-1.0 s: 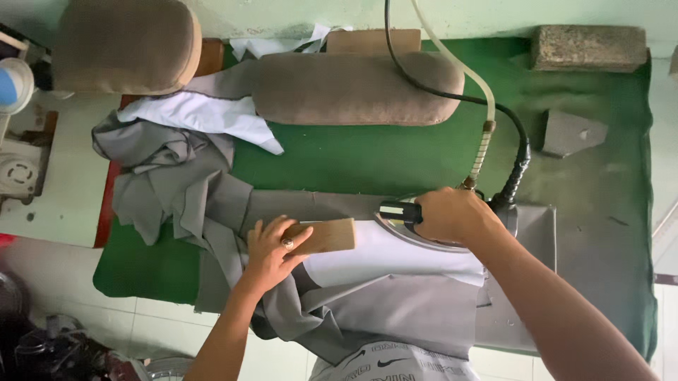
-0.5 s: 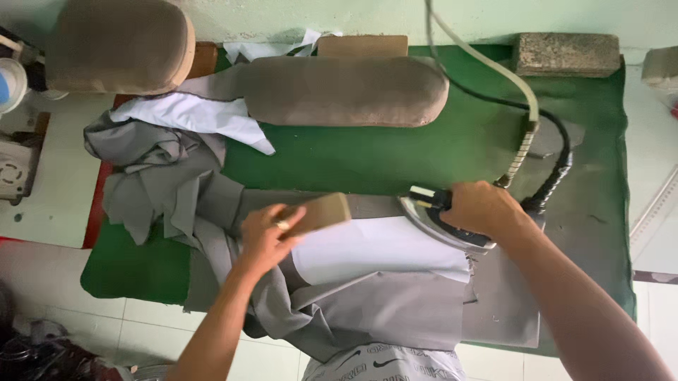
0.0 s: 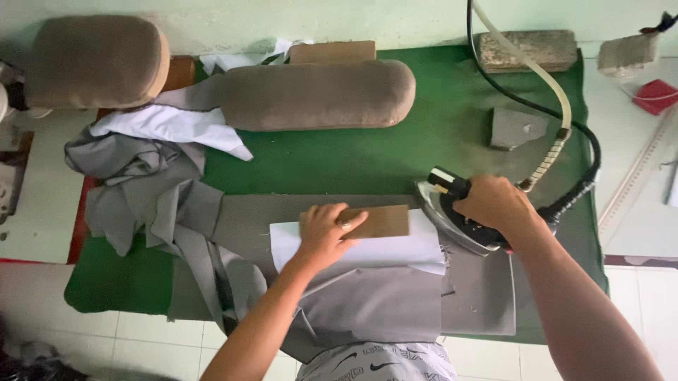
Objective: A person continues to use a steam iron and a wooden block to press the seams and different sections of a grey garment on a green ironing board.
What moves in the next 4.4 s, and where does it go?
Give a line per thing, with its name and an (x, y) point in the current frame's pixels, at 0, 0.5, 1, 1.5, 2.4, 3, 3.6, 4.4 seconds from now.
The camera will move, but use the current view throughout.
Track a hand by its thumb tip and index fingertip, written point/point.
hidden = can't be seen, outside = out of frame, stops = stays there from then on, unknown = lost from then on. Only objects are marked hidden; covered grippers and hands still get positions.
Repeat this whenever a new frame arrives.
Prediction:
steam iron: (477, 218) (481, 234) (391, 243) (432, 235) (431, 226) (317, 226) (345, 231) (298, 251)
wooden pressing block: (368, 222) (343, 217) (304, 219) (305, 221) (304, 223) (261, 190) (258, 187) (257, 186)
left hand: (356, 244)/(366, 220) (335, 243)/(339, 218) (298, 250)/(294, 222) (296, 249)/(294, 221) (295, 251)/(298, 226) (266, 220)/(248, 197) (262, 217)/(245, 194) (254, 210)/(248, 193)
right hand: (458, 211)/(470, 212) (473, 241)/(481, 238) (378, 260)/(385, 260) (419, 237)/(428, 235) (404, 236)/(417, 233) (299, 234)/(309, 238) (325, 237)/(338, 242) (284, 269)/(294, 267)

